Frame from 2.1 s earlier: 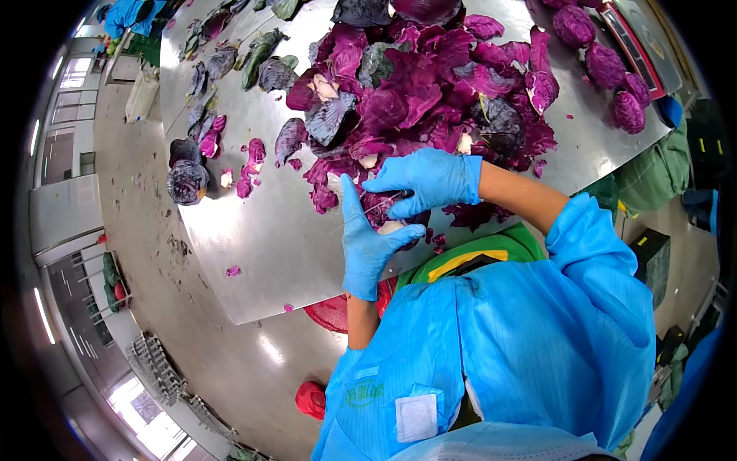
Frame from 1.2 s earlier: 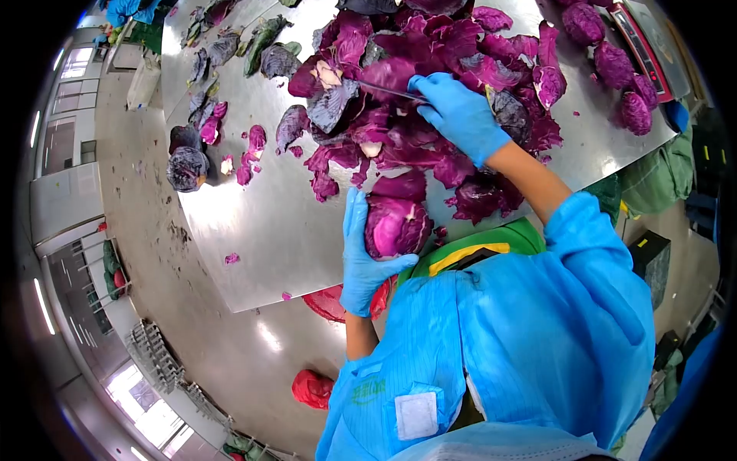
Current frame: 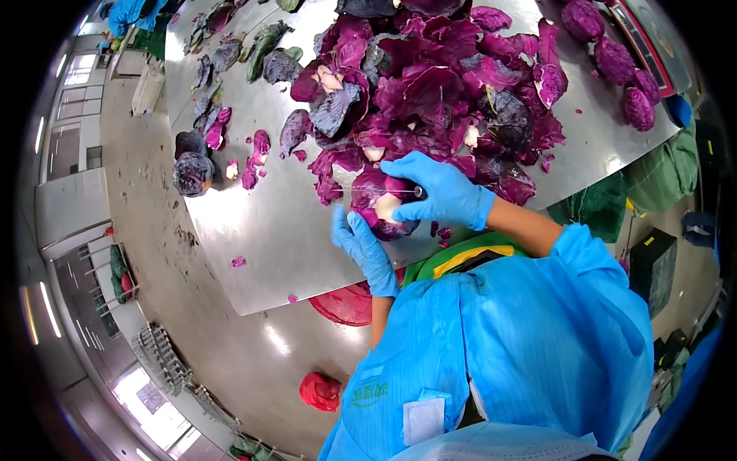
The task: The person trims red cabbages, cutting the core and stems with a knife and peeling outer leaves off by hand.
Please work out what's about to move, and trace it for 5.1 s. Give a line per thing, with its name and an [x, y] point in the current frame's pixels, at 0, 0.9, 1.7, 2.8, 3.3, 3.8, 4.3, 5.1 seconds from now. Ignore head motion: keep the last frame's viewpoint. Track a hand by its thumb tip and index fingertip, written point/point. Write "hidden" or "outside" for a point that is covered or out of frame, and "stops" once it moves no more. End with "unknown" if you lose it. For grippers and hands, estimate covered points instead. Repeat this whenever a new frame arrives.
red cabbage head: [385, 205] [409, 197] [411, 198] [403, 216] [403, 206] [396, 231] [393, 222] [397, 223]
curved-blade knife: [386, 190] [428, 184] [420, 179] [420, 112] [400, 183] [410, 110] [363, 197] [379, 193]
left hand: [352, 215]/[341, 200] [439, 212]/[371, 173] [438, 209]/[372, 173] [415, 217]/[358, 194] [422, 209]/[371, 185] [405, 258]/[358, 215] [392, 226]/[360, 185] [398, 231]/[371, 181]
right hand: [398, 215]/[386, 168] [449, 202]/[450, 190] [444, 193]/[444, 185] [443, 158]/[443, 113] [413, 197]/[399, 175] [447, 139]/[432, 120] [401, 214]/[382, 185] [410, 222]/[389, 186]

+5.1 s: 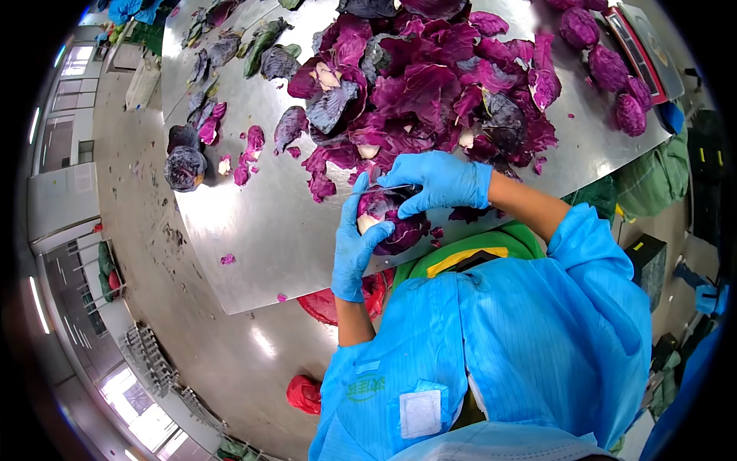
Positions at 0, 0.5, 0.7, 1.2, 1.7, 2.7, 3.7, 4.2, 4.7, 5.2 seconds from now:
red cabbage head: [391, 220] [392, 220] [382, 228] [390, 197] [390, 202] [384, 213] [386, 224] [385, 215] [380, 216] [391, 212]
curved-blade knife: [374, 189] [375, 187] [405, 98] [377, 161] [372, 189] [371, 206] [363, 193] [395, 186] [383, 156] [381, 169]
left hand: [392, 227]/[366, 177] [392, 229]/[364, 186] [381, 251]/[347, 204] [407, 213]/[357, 169] [406, 216]/[361, 172] [404, 226]/[354, 192] [409, 242]/[348, 199] [405, 223]/[344, 182] [395, 222]/[341, 196] [414, 221]/[353, 192]
right hand: [404, 218]/[384, 183] [400, 176]/[408, 168] [435, 122]/[427, 88] [410, 197]/[394, 157] [404, 172]/[386, 153] [406, 200]/[387, 182] [389, 181]/[390, 173] [398, 204]/[391, 180] [411, 176]/[402, 150] [409, 208]/[413, 184]

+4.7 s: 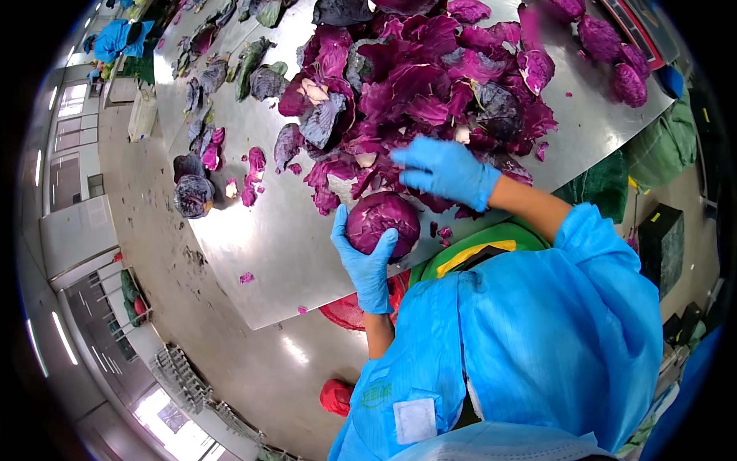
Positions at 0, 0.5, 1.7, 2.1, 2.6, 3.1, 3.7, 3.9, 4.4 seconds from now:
red cabbage head: [382, 225] [392, 220] [390, 223] [391, 225] [373, 228] [362, 231] [377, 214] [377, 221] [381, 211]
curved-blade knife: [378, 165] [377, 179] [378, 187] [380, 185] [364, 181] [395, 174] [360, 215] [359, 140] [364, 222]
left hand: [398, 229]/[342, 209] [416, 226]/[353, 205] [415, 227]/[348, 214] [413, 227]/[351, 218] [366, 241]/[339, 232] [344, 247]/[334, 226] [391, 228]/[341, 198] [391, 232]/[336, 209] [398, 223]/[344, 193]
right hand: [409, 181]/[396, 156] [410, 214]/[413, 189] [416, 221]/[403, 188] [417, 201]/[409, 187] [397, 223]/[380, 168] [428, 198]/[415, 179] [388, 197]/[378, 182] [391, 163]/[376, 132] [392, 205]/[381, 185]

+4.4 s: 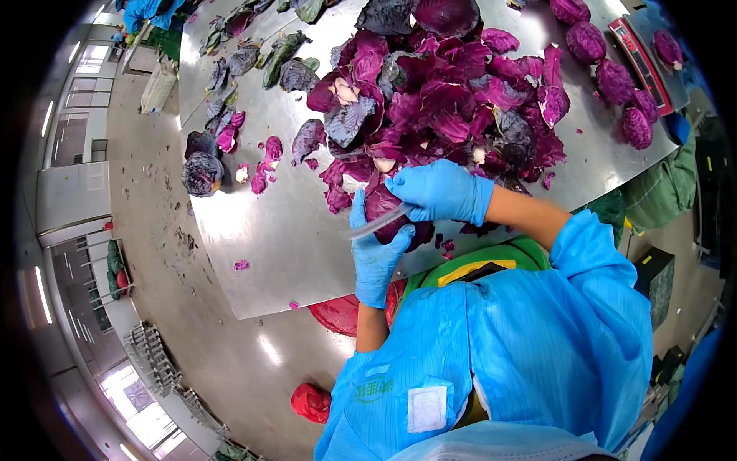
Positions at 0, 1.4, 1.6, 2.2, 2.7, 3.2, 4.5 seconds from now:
red cabbage head: [395, 214] [389, 209] [391, 204] [402, 192] [399, 198] [401, 191] [395, 207]
curved-blade knife: [378, 222] [382, 200] [380, 183] [384, 152] [394, 199] [395, 189] [383, 166]
left hand: [409, 228]/[361, 193] [411, 237]/[351, 186] [420, 218]/[349, 186] [434, 203]/[360, 172] [430, 205]/[364, 186] [423, 209]/[363, 167] [421, 229]/[362, 190]
right hand: [407, 210]/[399, 189] [401, 222]/[382, 173] [407, 219]/[400, 172] [426, 188]/[405, 170] [424, 179]/[408, 171] [418, 202]/[396, 162] [411, 221]/[403, 166]

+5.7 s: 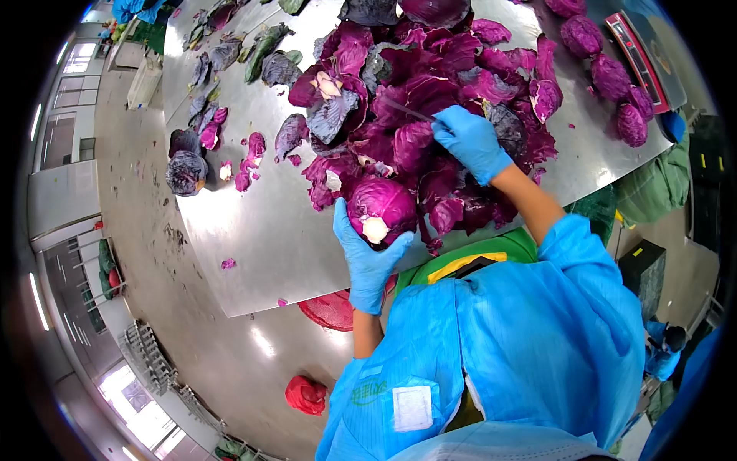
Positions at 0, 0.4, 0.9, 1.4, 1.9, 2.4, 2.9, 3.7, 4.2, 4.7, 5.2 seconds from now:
red cabbage head: [381, 211] [394, 199] [399, 196] [402, 196] [390, 219] [391, 232] [390, 215] [384, 214] [392, 203] [381, 219] [366, 225]
curved-blade knife: [410, 111] [412, 191] [405, 189] [417, 181] [389, 235] [383, 229] [377, 223] [394, 194] [386, 216] [391, 183] [372, 197]
left hand: [410, 235]/[339, 202] [425, 219]/[355, 185] [429, 209]/[365, 180] [431, 211]/[366, 180] [398, 233]/[351, 196] [400, 255]/[364, 200] [399, 225]/[373, 174] [397, 245]/[351, 189] [408, 227]/[369, 178] [402, 247]/[345, 197] [379, 234]/[336, 207]
right hand: [434, 127]/[439, 118] [439, 214]/[440, 203] [434, 207]/[438, 199] [431, 198]/[436, 191] [403, 221]/[397, 200] [436, 164]/[442, 111] [400, 205]/[368, 186] [416, 212]/[395, 158] [416, 197]/[412, 179] [409, 219]/[407, 179] [394, 223]/[391, 196]

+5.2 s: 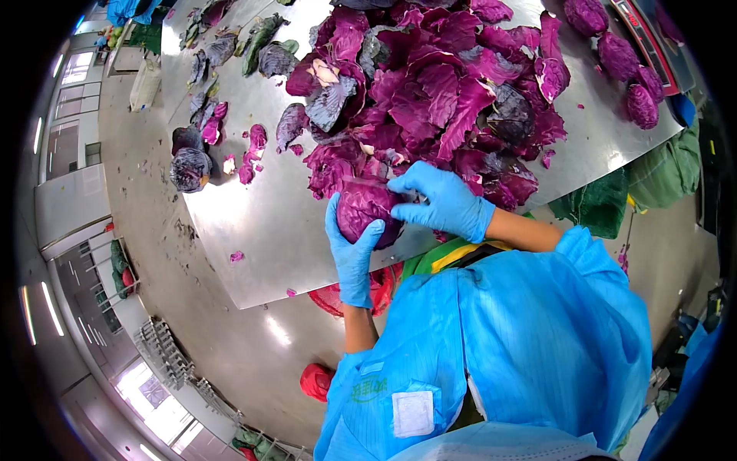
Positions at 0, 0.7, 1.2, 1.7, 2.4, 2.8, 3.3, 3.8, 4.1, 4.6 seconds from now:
red cabbage head: [368, 213] [375, 208] [373, 220] [386, 200] [364, 217] [377, 199] [385, 200] [392, 202] [388, 186] [386, 179]
curved-blade knife: [374, 184] [366, 205] [412, 150] [359, 198] [405, 157] [381, 159] [423, 114] [412, 127] [411, 131] [402, 168]
left hand: [382, 222]/[339, 195] [399, 215]/[344, 204] [387, 236]/[336, 214] [409, 223]/[350, 175] [346, 238]/[340, 209] [365, 216]/[352, 186] [371, 234]/[352, 188] [362, 212]/[376, 191] [409, 212]/[343, 177] [414, 199]/[348, 166]
right hand: [398, 210]/[393, 183] [401, 206]/[406, 188] [434, 164]/[428, 117] [396, 198]/[387, 172] [417, 187]/[417, 188] [401, 218]/[392, 144] [425, 147]/[416, 152] [410, 181]/[411, 163] [409, 180]/[417, 161] [434, 190]/[436, 180]

